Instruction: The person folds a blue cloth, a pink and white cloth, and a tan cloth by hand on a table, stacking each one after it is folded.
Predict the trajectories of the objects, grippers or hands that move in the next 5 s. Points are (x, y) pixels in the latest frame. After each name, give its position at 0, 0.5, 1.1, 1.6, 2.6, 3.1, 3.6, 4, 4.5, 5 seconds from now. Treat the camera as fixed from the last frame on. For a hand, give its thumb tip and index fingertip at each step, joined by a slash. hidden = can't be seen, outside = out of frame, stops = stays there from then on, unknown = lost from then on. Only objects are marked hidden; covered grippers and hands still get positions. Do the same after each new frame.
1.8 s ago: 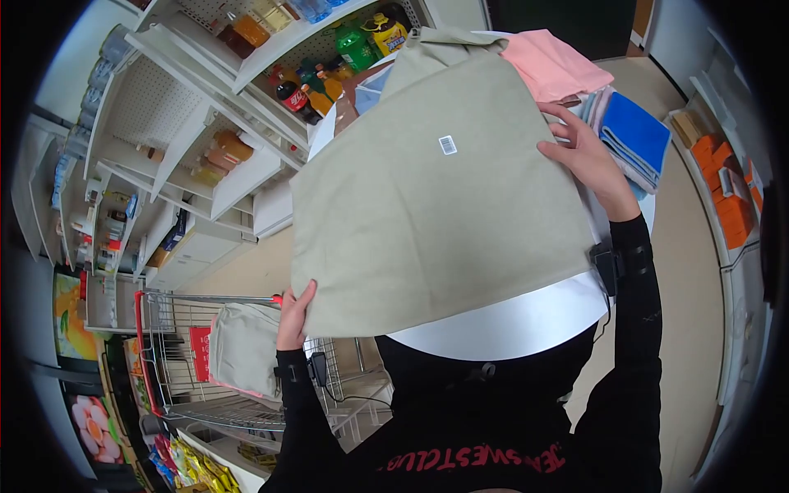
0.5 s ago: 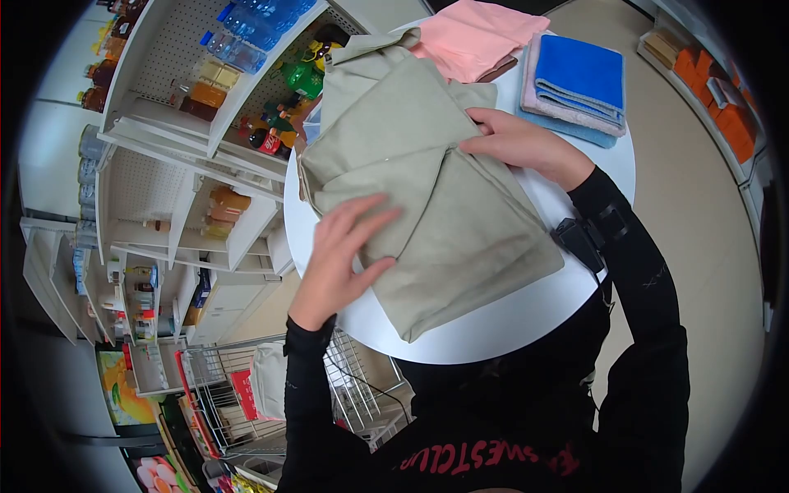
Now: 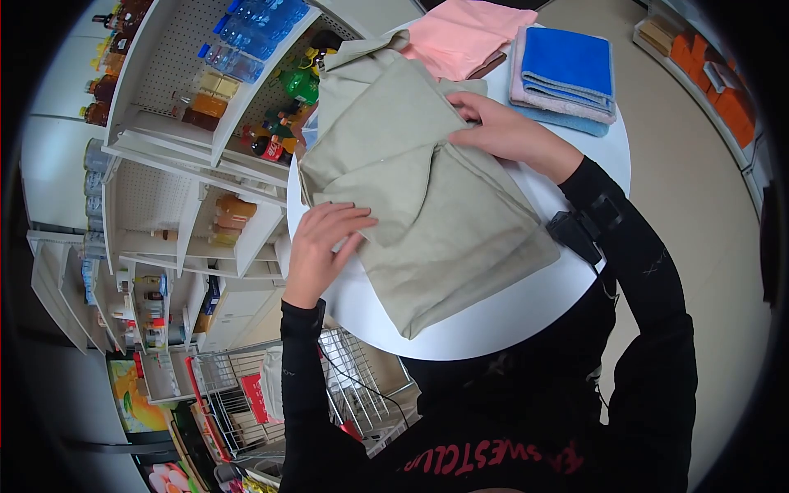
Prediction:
tan cloth with barcode sticker: (425, 203) (436, 211) (420, 200) (418, 195) (416, 207) (410, 216) (408, 212) (416, 208) (420, 205) (424, 201)
left hand: (358, 238)/(365, 213) (380, 145)/(367, 114) (462, 255)/(471, 220) (490, 303)/(513, 266) (410, 333)/(419, 294) (380, 333)/(383, 291) (379, 340)/(383, 296) (388, 338)/(398, 298) (424, 331)/(429, 302) (455, 326)/(458, 300)
right hand: (447, 136)/(439, 106) (449, 134)/(441, 110) (449, 131)/(443, 111) (454, 131)/(449, 108) (382, 105)/(391, 83) (388, 107)/(394, 98) (402, 81)/(403, 74) (413, 71)/(408, 68) stops

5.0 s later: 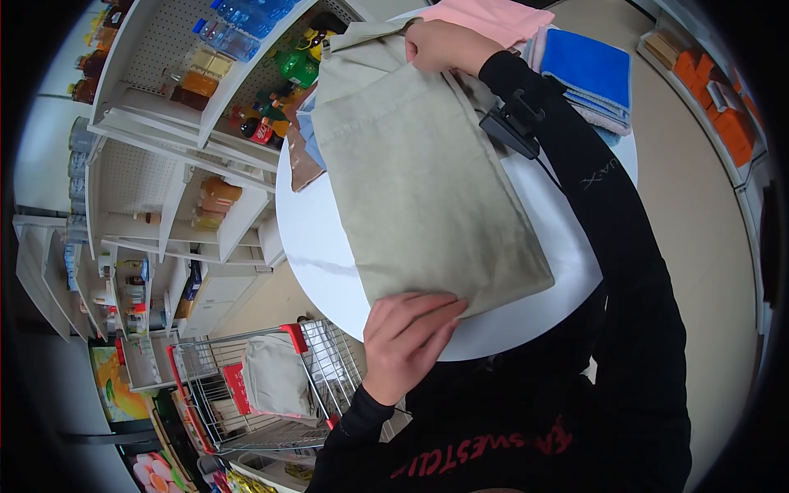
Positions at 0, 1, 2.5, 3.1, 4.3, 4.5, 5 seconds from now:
tan cloth with barcode sticker: (429, 197) (430, 205) (426, 202) (420, 200) (415, 197) (412, 188) (391, 164)
left hand: (456, 329)/(462, 304) (316, 176)/(312, 155) (335, 123)/(329, 113) (335, 125)/(324, 111) (324, 145)/(327, 144) (317, 129)/(320, 128) (314, 140)/(315, 136)
right hand: (423, 58)/(418, 55) (417, 77)/(412, 51) (426, 66)/(409, 51) (417, 60)/(400, 46) (403, 62)/(401, 39) (420, 87)/(425, 64) (403, 68)/(408, 40)

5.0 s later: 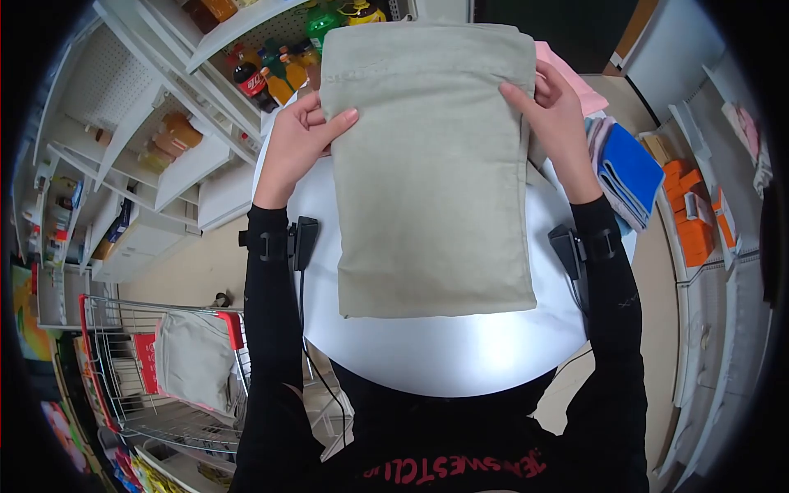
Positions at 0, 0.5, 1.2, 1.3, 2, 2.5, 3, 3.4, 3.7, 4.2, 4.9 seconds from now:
tan cloth with barcode sticker: (432, 179) (429, 189) (434, 217) (434, 218) (434, 221) (427, 191) (423, 183) (427, 184) (423, 178) stops
left hand: (356, 115)/(351, 110) (350, 128)/(345, 115) (332, 142)/(339, 137) (336, 142)/(344, 131) (345, 166)/(356, 146) (340, 139)/(347, 116) (327, 148)/(335, 131) (349, 166)/(364, 143) (331, 150)/(339, 125) (324, 134)/(324, 102) (343, 137)/(334, 92)
right hand: (497, 92)/(504, 66) (490, 117)/(489, 96) (503, 125)/(501, 134) (499, 125)/(489, 122) (492, 153)/(478, 130) (486, 128)/(475, 106) (490, 139)/(478, 121) (492, 139)/(482, 139) (489, 130)/(483, 131) (493, 122)/(488, 105) (491, 129)/(489, 95)

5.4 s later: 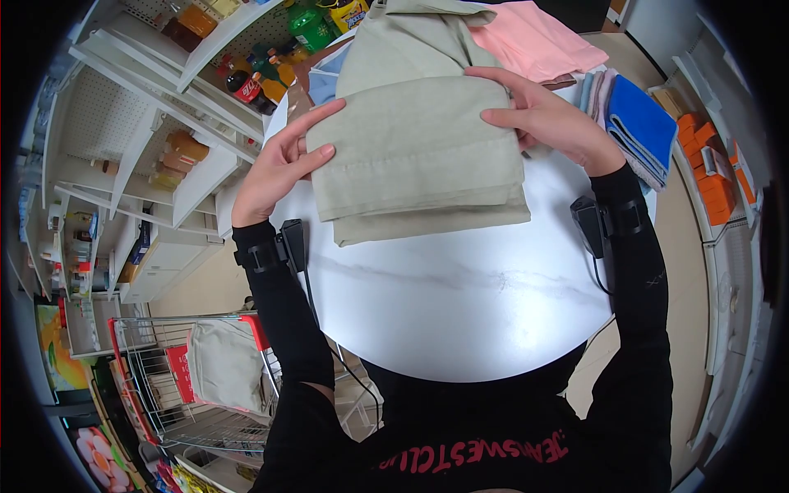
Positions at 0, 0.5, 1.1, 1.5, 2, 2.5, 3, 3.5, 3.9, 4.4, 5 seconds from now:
tan cloth with barcode sticker: (422, 160) (425, 169) (424, 166) (421, 167) (433, 169) (432, 171) (423, 171) (430, 172) (427, 171) (417, 170) (412, 204)
left hand: (340, 150)/(338, 103) (340, 164)/(344, 125) (335, 140)/(331, 119) (329, 138)/(324, 114) (391, 153)/(388, 106) (399, 213)/(399, 149) (497, 218)/(509, 154) (457, 235)/(467, 165) (395, 188)/(377, 133) (352, 177)/(328, 154) (363, 199)/(352, 152)
right hand: (485, 117)/(470, 77) (495, 151)/(474, 90) (486, 104)/(467, 76) (484, 114)/(469, 81) (485, 86)/(491, 85) (486, 109)/(489, 96) (482, 108)/(483, 95) (481, 110)/(483, 101) (481, 113)/(486, 104) (481, 118)/(484, 99) (476, 162)/(470, 144)

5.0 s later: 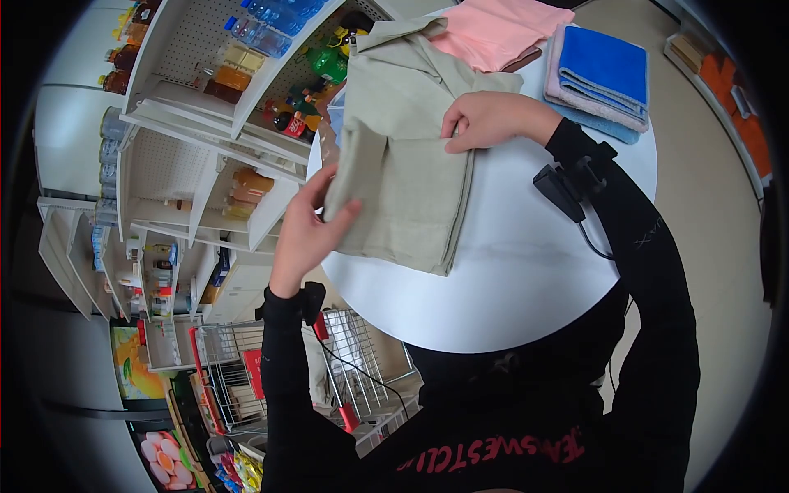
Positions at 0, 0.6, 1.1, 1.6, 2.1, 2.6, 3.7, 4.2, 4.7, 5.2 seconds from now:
tan cloth with barcode sticker: (401, 197) (427, 195) (429, 194) (430, 198) (430, 198) (429, 199) (431, 195) (432, 193) (434, 214) (449, 225)
left hand: (355, 199)/(346, 167) (426, 245)/(442, 190) (442, 246)/(446, 196) (438, 265)/(432, 223) (434, 274)/(442, 243) (422, 274)/(432, 249) (440, 247)/(435, 191) (454, 261)/(448, 199) (414, 211)/(414, 196) (432, 213)/(435, 212)
right hand: (450, 153)/(452, 139) (454, 151)/(452, 138) (440, 145)/(447, 138) (444, 152)/(457, 140) (445, 150)/(458, 140) (450, 156)/(468, 147) (470, 155)/(464, 148) (436, 150)/(440, 130) (425, 167)/(420, 142) (422, 178)/(430, 162)

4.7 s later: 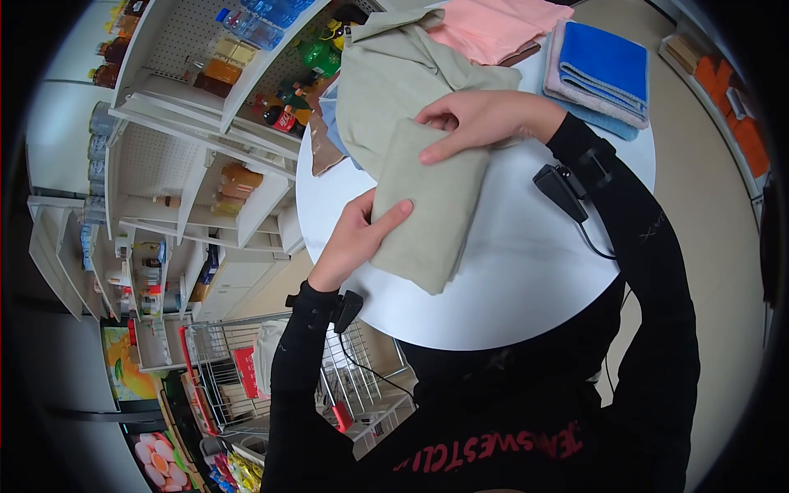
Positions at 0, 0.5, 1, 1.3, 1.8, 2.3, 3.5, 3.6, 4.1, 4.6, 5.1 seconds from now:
tan cloth with barcode sticker: (430, 207) (447, 218) (445, 222) (443, 224) (433, 214) (436, 196) (384, 162) (390, 164) (327, 217) (317, 213) (320, 214)
left hand: (411, 204)/(409, 189) (429, 206)/(432, 205) stops
right hand: (423, 159)/(416, 134) (420, 170)/(428, 154) (425, 152)/(429, 145) (431, 157)/(429, 146) (428, 153)/(415, 132) (430, 166)/(435, 146) (416, 170)/(417, 132) (418, 170)/(419, 134) (436, 150)/(421, 143) (440, 149)/(424, 148) (443, 149)/(425, 152)

